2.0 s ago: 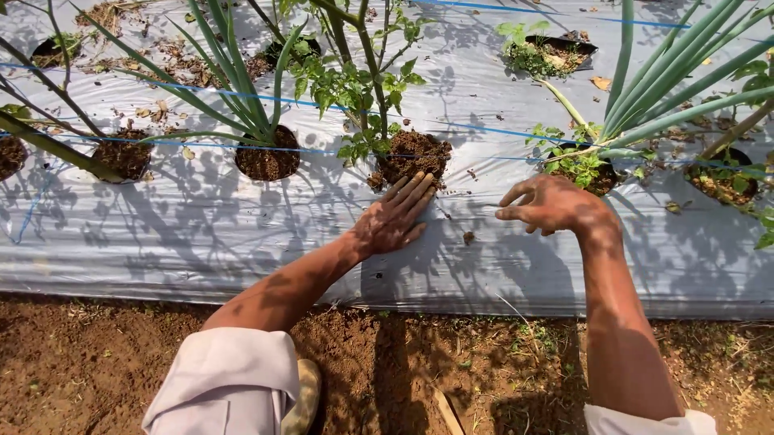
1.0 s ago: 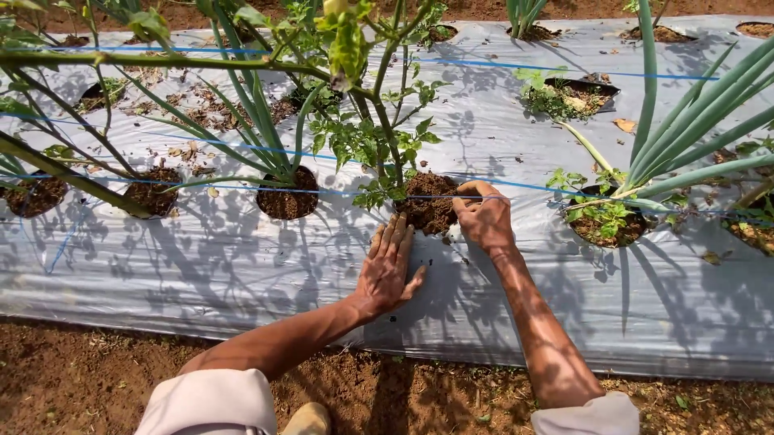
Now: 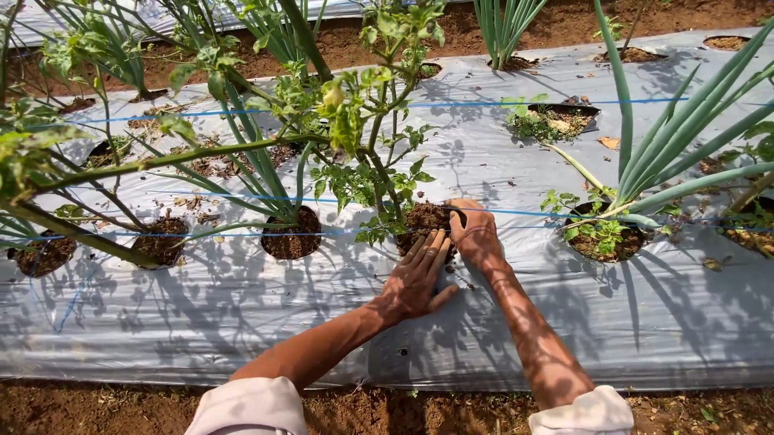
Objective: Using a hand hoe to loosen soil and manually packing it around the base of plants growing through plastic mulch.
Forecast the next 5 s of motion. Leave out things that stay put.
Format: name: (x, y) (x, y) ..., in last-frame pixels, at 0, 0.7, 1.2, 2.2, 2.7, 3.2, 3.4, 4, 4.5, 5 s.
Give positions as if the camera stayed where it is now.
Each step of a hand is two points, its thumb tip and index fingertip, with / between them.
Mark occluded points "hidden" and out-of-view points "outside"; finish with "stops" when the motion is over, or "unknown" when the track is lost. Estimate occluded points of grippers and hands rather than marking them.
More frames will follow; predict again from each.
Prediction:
left hand: (464, 290)/(449, 249) (423, 275)/(415, 259) (424, 283)/(411, 257) (424, 296)/(414, 255) (446, 290)/(450, 271) (454, 293)/(451, 256) (445, 301)/(448, 269) (454, 273)/(438, 241) (466, 277)/(454, 226) (460, 247)/(443, 209)
right hand: (451, 209)/(442, 210) (406, 222)/(417, 225) (403, 221)/(412, 216) (456, 216)/(453, 218) (458, 224)/(454, 214) (453, 237)/(452, 219) (463, 238)/(458, 225) (455, 235)/(453, 228) (461, 224)/(453, 217) (449, 241)/(446, 233)

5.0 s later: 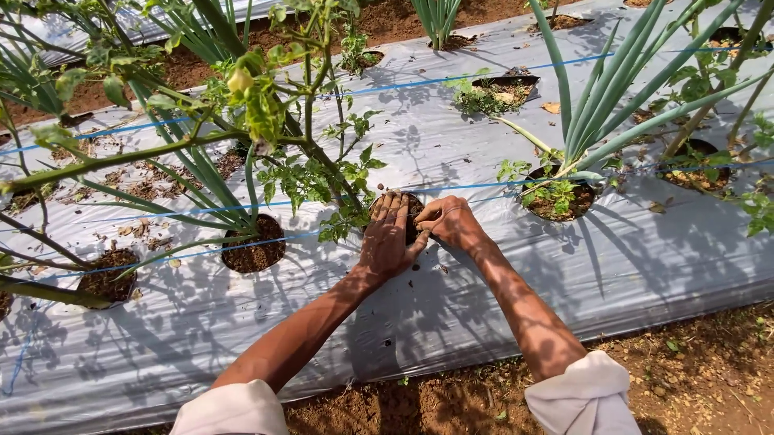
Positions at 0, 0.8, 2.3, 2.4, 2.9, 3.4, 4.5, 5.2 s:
left hand: (430, 232)/(407, 197) (418, 277)/(407, 238) (390, 280)/(376, 247) (390, 283)/(375, 246) (406, 285)/(396, 242) (409, 295)/(408, 256) (431, 238)/(415, 208) (415, 224)/(391, 194)
right hand: (419, 227)/(415, 220) (416, 193)/(411, 197) (417, 202)/(410, 205) (418, 203)/(410, 204) (429, 215)/(424, 212) (430, 216)/(426, 215) (431, 207)/(425, 210) (411, 199)/(410, 202)

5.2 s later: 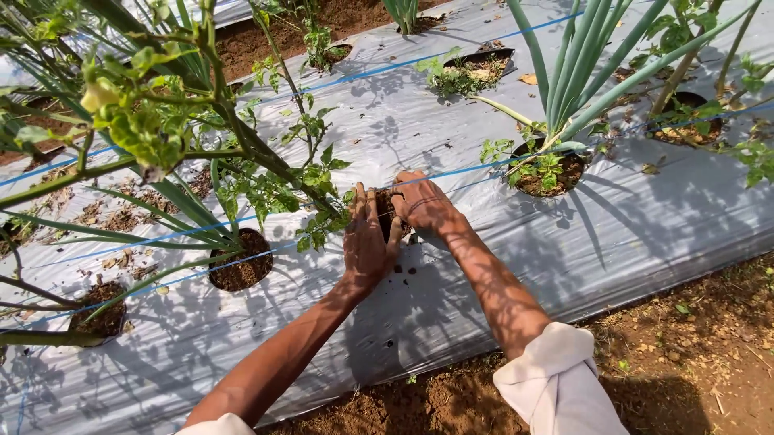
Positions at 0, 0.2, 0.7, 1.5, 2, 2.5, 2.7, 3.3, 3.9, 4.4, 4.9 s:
left hand: (402, 221)/(375, 193) (408, 219)/(380, 189) (407, 230)/(391, 223) (402, 268)/(375, 225) (406, 264)/(386, 225) (415, 263)/(388, 226) (406, 282)/(391, 244) (396, 278)/(384, 239) (412, 232)/(387, 209) (405, 266)/(387, 229) (412, 274)/(392, 233)
right hand: (396, 196)/(395, 198) (396, 196)/(401, 204) (365, 194)/(385, 210) (382, 185)/(385, 189) (391, 203)/(390, 193) (395, 202)/(391, 193) (411, 209)/(409, 202) (398, 197)/(394, 198) (397, 193)/(394, 198) (398, 188)/(395, 188) (396, 188)/(394, 189)

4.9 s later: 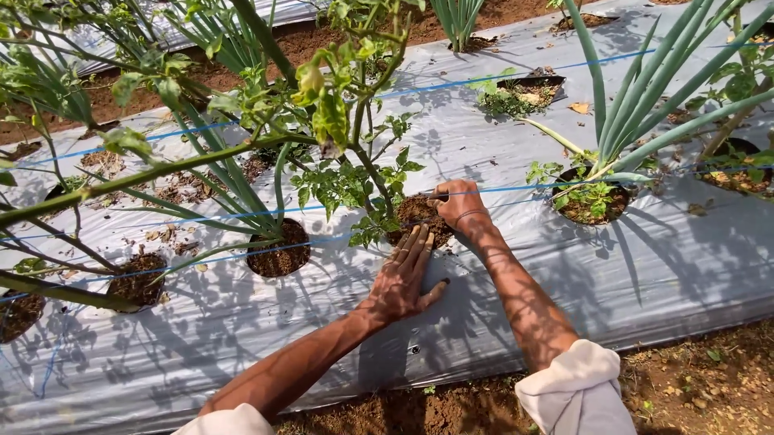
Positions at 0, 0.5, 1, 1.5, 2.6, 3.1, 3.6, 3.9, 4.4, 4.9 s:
left hand: (450, 285)/(434, 242) (450, 294)/(434, 247) (449, 302)/(428, 250) (452, 304)/(422, 255) (429, 260)/(432, 260) (459, 289)/(442, 249) (479, 309)/(476, 285) (507, 349)/(498, 353) (458, 380)/(465, 408) (484, 406)/(486, 390)
right hand: (437, 198)/(434, 200) (423, 225)/(429, 221) (430, 218)/(435, 200) (433, 227)/(445, 206) (455, 226)/(455, 219) (446, 226)/(454, 219) (479, 236)/(476, 238) (494, 265)/(484, 254) (482, 308)/(480, 313) (541, 393)/(542, 399)

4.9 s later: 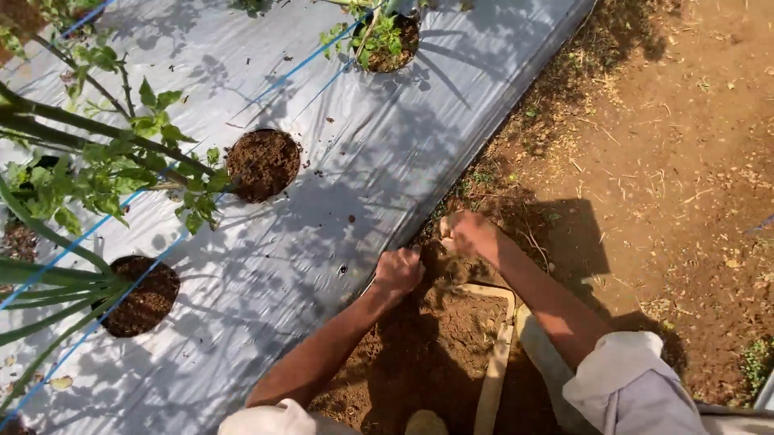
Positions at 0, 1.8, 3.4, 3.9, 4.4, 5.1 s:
hand hoe with wooden handle: (499, 350) (508, 323) (456, 341) (443, 345) (450, 328) (471, 304)
left hand: (421, 263)/(415, 252) (456, 377)/(473, 365) outside outside outside outside
right hand: (449, 222)/(452, 226) (517, 344)/(506, 352) (451, 343)/(452, 339) (435, 344)/(446, 343) (439, 324)/(448, 323) (458, 299)/(471, 297)

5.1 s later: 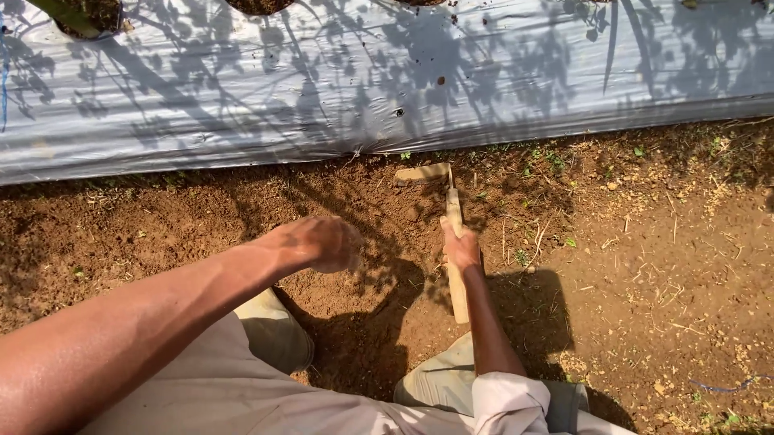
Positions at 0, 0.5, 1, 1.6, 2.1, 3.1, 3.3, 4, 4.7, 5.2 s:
hand hoe with wooden handle: (455, 225) (469, 230) (468, 224) (460, 221) (466, 230) (428, 237) (444, 227) (427, 261) (538, 221) (438, 282)
left hand: (358, 242)/(352, 250) (389, 259)/(391, 267) (389, 232)/(379, 237) (393, 236)/(388, 247) (388, 234)/(379, 240) (353, 260)/(360, 257) (357, 261)/(350, 256) (497, 114)/(516, 133) (444, 178)/(454, 173) (456, 164)/(484, 172)
right hand: (446, 222)/(454, 235) (455, 230)/(460, 244) (458, 223)/(461, 235) (452, 220)/(451, 234) (457, 227)/(456, 239) (419, 238)/(419, 249) (433, 231)/(439, 240) (419, 252)/(416, 263) (528, 212)/(515, 223) (434, 273)/(429, 275)

